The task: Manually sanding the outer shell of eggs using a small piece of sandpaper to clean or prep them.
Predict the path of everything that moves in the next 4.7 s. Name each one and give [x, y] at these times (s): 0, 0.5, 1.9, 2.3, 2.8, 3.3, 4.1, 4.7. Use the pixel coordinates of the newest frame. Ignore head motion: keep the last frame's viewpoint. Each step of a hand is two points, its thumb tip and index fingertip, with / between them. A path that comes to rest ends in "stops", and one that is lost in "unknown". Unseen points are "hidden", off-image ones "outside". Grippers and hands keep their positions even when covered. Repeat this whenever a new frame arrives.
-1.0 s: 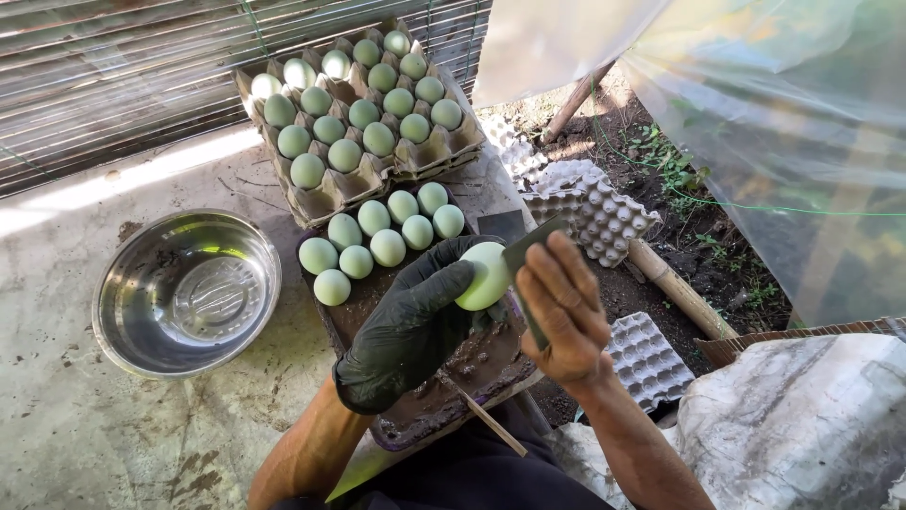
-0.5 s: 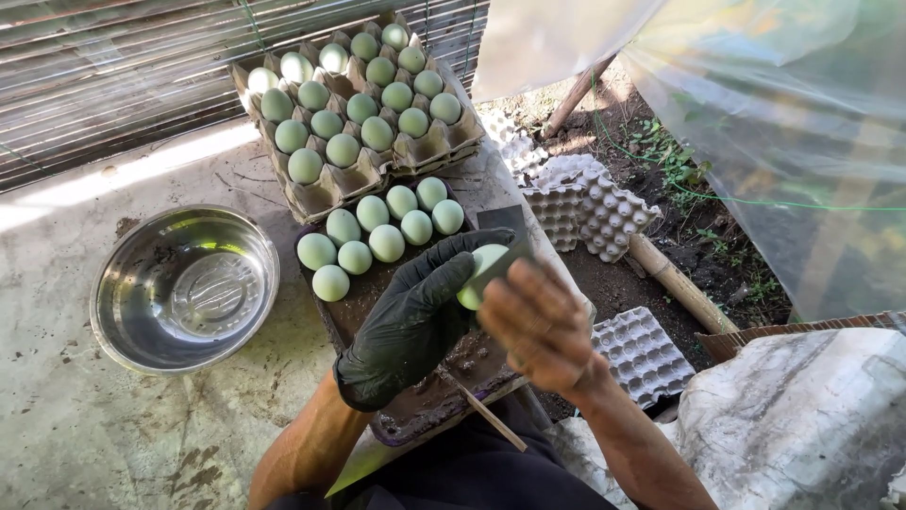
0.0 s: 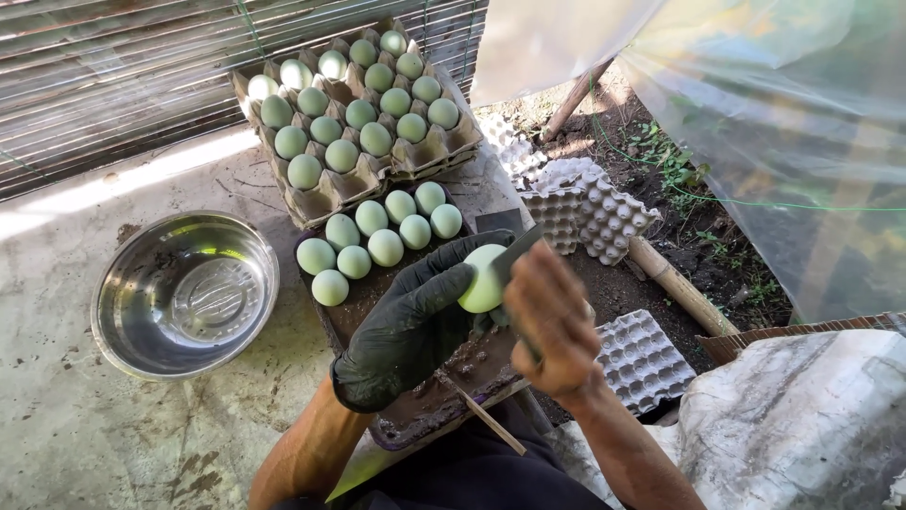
dark sandpaper piece: [521, 279] [540, 263] [524, 283] [513, 286] [510, 289] [522, 282] [499, 289] [492, 292]
left hand: [487, 258]/[508, 232] [492, 281]/[496, 229] [479, 269]/[486, 233] [472, 255]/[489, 214] [483, 262]/[484, 233] [480, 251]/[496, 223] [494, 261]/[505, 234] [472, 242]/[490, 229]
right hand: [521, 315]/[498, 291] [547, 277]/[529, 249] [518, 317]/[498, 288] [512, 315]/[486, 300] [497, 317]/[477, 305] [513, 309]/[496, 292] [494, 316]/[475, 308] [486, 317]/[469, 314]

